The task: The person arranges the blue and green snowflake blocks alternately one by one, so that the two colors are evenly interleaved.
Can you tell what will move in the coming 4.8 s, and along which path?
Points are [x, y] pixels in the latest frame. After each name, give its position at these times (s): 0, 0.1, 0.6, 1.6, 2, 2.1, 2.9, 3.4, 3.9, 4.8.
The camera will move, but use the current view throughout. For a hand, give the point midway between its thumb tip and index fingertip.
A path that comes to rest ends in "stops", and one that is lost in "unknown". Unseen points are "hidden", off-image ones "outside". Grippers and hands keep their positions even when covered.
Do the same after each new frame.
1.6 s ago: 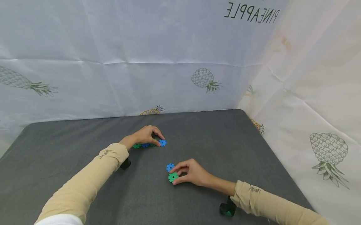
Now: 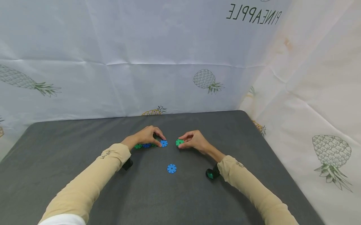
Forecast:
green snowflake block: [180, 143] [178, 142] [174, 142] stops
right hand: [179, 146] [177, 145] [172, 143] [169, 143] [170, 143] [170, 143] [171, 142] [171, 142] [171, 142] [178, 148]

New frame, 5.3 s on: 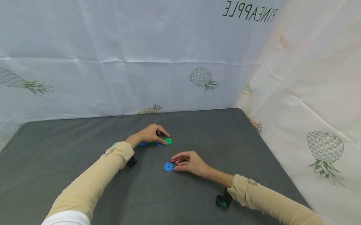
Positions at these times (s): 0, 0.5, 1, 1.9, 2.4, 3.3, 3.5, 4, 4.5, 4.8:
blue snowflake block: [169, 167] [169, 167] [169, 167] [172, 165] [178, 161] [184, 153] [186, 150] [184, 145] [181, 142] [179, 140]
right hand: [172, 166] [169, 166] [167, 168] [170, 167] [177, 161] [183, 153] [186, 150] [184, 146] [180, 142] [179, 140]

